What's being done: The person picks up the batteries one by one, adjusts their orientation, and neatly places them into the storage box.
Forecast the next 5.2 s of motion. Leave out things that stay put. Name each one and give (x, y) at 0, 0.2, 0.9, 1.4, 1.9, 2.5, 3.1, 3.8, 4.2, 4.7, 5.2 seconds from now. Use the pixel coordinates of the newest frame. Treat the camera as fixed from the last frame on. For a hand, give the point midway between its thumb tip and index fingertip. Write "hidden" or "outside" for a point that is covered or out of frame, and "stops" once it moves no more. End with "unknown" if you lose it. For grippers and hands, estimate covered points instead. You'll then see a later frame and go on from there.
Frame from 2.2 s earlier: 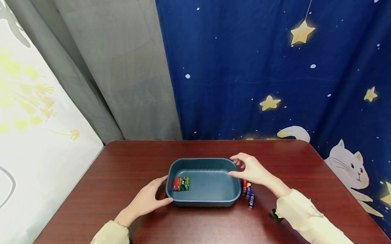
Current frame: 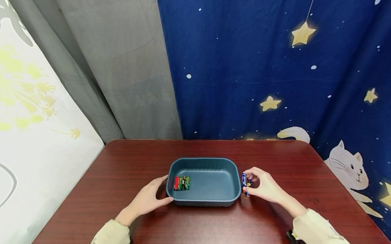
blue battery with white lettering: (244, 180) (238, 176) (212, 170) (199, 175) (193, 181) (191, 183) stops
right hand: (240, 183) (234, 179) (208, 172) (195, 177) (189, 184) (187, 185) (193, 180) (214, 168) (232, 165) (249, 175) (247, 179)

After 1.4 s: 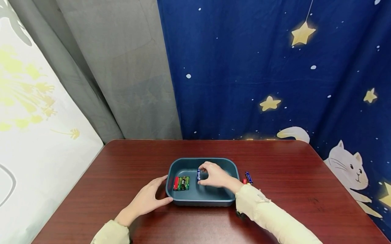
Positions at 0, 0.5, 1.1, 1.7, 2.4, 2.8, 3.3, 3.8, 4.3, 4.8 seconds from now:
blue battery with white lettering: (199, 176) (192, 181) (191, 183) stops
right hand: (195, 177) (189, 184) (186, 185) (192, 180) (214, 168) (231, 165) (249, 175) stops

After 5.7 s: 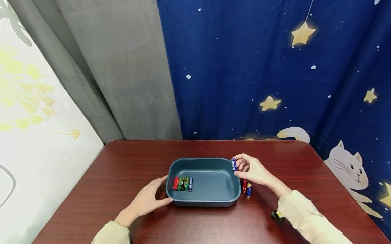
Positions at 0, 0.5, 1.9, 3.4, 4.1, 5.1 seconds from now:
dark blue battery: (235, 165) (217, 167) (195, 184) stops
right hand: (231, 167) (214, 168) (191, 186) (210, 169) (244, 176) (245, 193)

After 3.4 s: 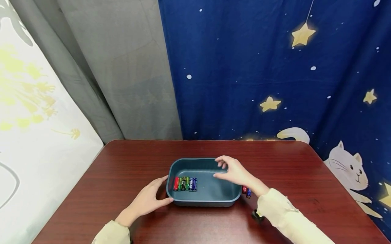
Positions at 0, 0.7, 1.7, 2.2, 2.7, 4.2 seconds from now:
blue and yellow battery: (249, 192) (249, 192) (249, 190) (250, 188) (248, 175) (199, 180)
right hand: (211, 169) (244, 176) (246, 193) (247, 190) (244, 177) (195, 182)

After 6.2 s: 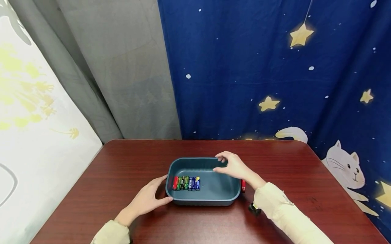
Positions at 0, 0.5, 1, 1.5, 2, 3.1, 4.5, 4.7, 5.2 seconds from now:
red battery: (243, 186) (243, 186) (243, 186) (244, 185) (246, 183) (237, 165) (206, 178) (203, 180) (201, 183)
right hand: (211, 165) (232, 163) (241, 178) (240, 187) (241, 186) (233, 167) (202, 180) (199, 182) (197, 185)

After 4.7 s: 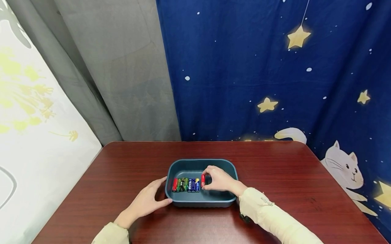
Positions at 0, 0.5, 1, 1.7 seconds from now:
right hand: (199, 183) (197, 186) (196, 184) (205, 171)

